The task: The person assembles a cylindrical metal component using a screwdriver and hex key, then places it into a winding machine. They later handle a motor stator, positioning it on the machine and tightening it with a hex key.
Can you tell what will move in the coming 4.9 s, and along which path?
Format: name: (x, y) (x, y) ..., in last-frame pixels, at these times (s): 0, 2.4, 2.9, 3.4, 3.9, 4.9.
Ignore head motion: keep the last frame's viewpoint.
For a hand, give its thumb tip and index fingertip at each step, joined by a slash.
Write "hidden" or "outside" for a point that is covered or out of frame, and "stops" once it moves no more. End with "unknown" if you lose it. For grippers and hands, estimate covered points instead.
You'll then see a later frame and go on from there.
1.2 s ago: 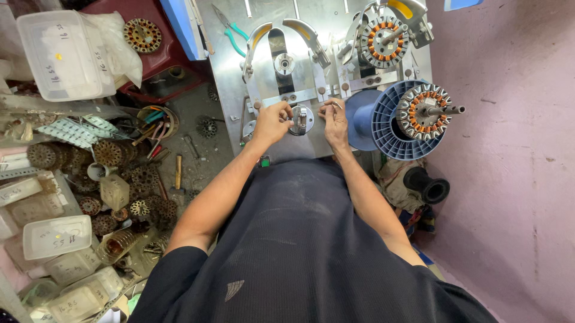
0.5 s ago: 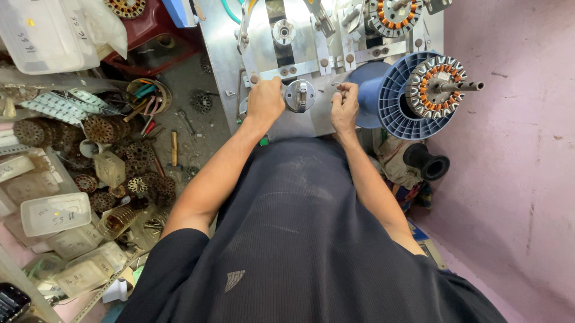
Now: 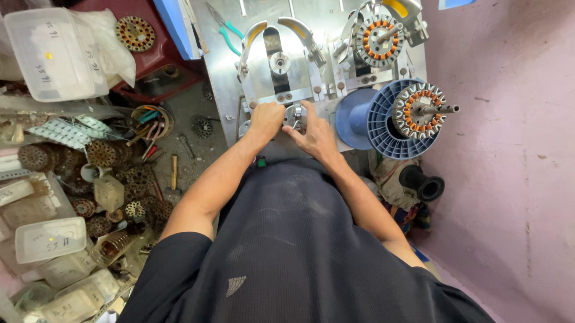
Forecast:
round metal cap with raised ridge: (296, 117) (260, 113) (258, 106) (282, 113) (303, 120) (305, 115)
left hand: (278, 116)/(277, 116) (262, 123)/(260, 101) (269, 111)/(258, 88) (297, 123)/(287, 101) (310, 130)/(305, 110) (317, 124)/(300, 104)

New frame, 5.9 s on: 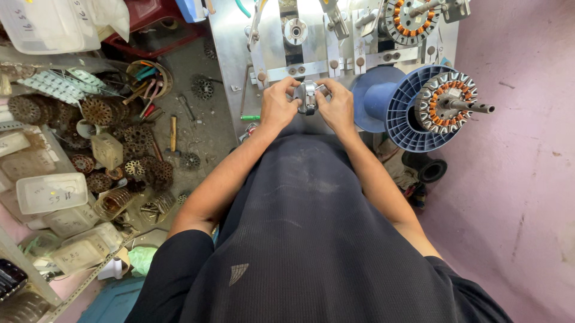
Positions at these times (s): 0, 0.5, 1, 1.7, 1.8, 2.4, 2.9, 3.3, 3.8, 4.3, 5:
small hex key: hidden (345, 95) (331, 95) (332, 88) (329, 92) (331, 90) (326, 88) (324, 88) (327, 90) (342, 88) (332, 92)
left hand: (300, 100)/(299, 83) (243, 97)/(240, 90) (278, 99)/(271, 99) (291, 99)/(282, 103) (294, 98)/(287, 102) (298, 98)/(297, 93) (296, 95)/(297, 80) (296, 97)/(303, 77) (312, 115)/(314, 81) stops
right hand: (317, 92)/(319, 82) (340, 103)/(344, 95) (325, 99)/(329, 94) (318, 96)/(326, 96) (319, 97)/(325, 95) (319, 96)/(324, 95) (316, 95)/(320, 88) (316, 97)/(319, 86) (318, 97)/(321, 92) (337, 94)/(336, 91) (329, 93)/(331, 85)

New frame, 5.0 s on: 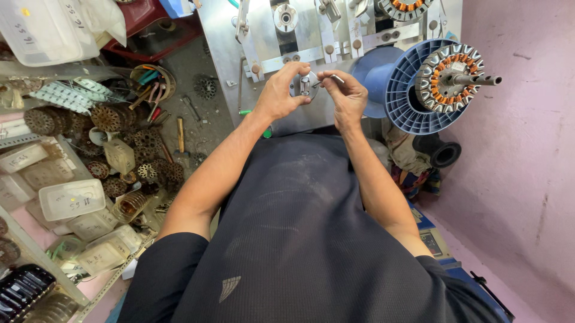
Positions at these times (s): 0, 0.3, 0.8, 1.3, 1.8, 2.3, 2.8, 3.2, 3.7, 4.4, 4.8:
small hex key: (329, 79) (326, 81) (327, 79) (331, 79) (331, 81) (334, 79) (327, 75) (327, 86) (327, 86) (331, 77) (344, 71)
right hand: (326, 80)/(327, 72) (321, 83)/(322, 75) (325, 80)/(327, 72) (338, 74)/(339, 69) (340, 74)/(341, 69) (333, 79)/(336, 73) (322, 74)/(324, 66) (318, 88)/(321, 82) (314, 89)/(318, 84) (312, 87)/(320, 81) (334, 82)/(332, 73)

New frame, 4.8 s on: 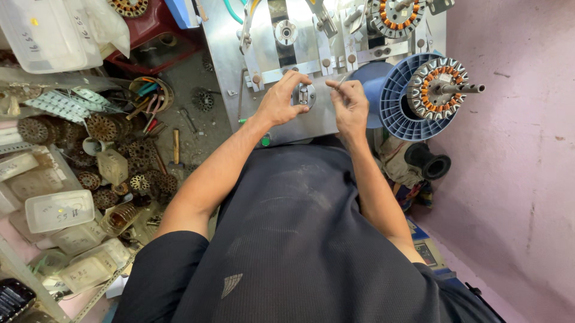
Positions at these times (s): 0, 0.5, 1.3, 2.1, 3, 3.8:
small hex key: (341, 82) (321, 92) (318, 95) (319, 95) (323, 97) (323, 100)
right hand: (332, 92)/(330, 83) (324, 92)/(325, 85) (314, 97)/(312, 90) (312, 96)/(319, 92) (323, 95)/(321, 90) (324, 101)/(327, 98)

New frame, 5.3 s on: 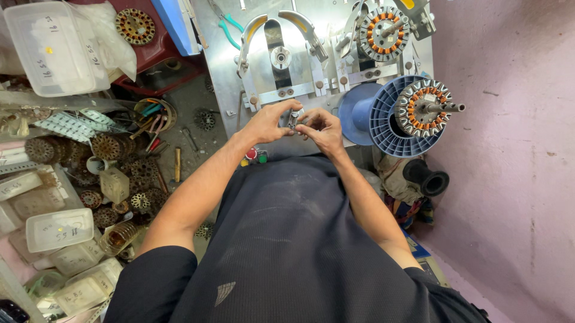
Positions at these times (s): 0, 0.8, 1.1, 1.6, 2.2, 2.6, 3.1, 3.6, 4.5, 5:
small hex key: (304, 120) (305, 123) (310, 125) (310, 126) (310, 112) (307, 127) (306, 122) (321, 117) (302, 116) (305, 116)
left hand: (294, 136)/(300, 107) (294, 135)/(300, 107) (293, 135)/(300, 107) (293, 135)/(300, 107) (292, 137)/(300, 109) (290, 136)/(303, 110) (291, 138)/(301, 111) (306, 118)/(290, 101) (291, 135)/(296, 102) (295, 135)/(292, 105)
right hand: (299, 128)/(305, 123) (299, 125)/(304, 120) (302, 125)/(298, 119) (301, 125)/(299, 120) (314, 117)/(309, 107) (308, 127)/(304, 123) (308, 125)/(305, 121) (322, 119)/(319, 112) (305, 119)/(299, 116) (304, 119)/(303, 114)

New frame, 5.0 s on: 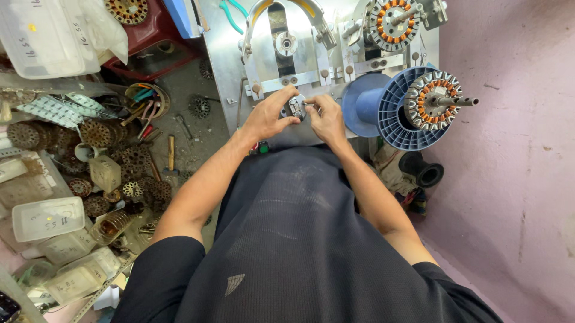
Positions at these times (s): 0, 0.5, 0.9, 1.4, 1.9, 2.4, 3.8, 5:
round metal cap with raised ridge: (296, 107) (297, 104) (298, 105) (289, 106) (289, 107) (297, 106) outside (285, 2)
cylindrical metal base with centre bore: hidden (296, 108) (297, 109) (291, 110) (294, 111) (302, 111) outside outside
small hex key: (309, 105) (316, 100) (330, 99) hidden hidden hidden hidden hidden
left hand: (298, 124)/(296, 93) (298, 122)/(285, 91) (278, 139)/(272, 126) (301, 111)/(283, 97) (275, 101)/(293, 114) (291, 93)/(303, 96) outside outside
right hand: (308, 107)/(307, 102) (316, 103)/(316, 98) (325, 99)/(329, 96) (323, 102)/(330, 90) (316, 113)/(310, 92) (308, 91)/(300, 93) outside outside

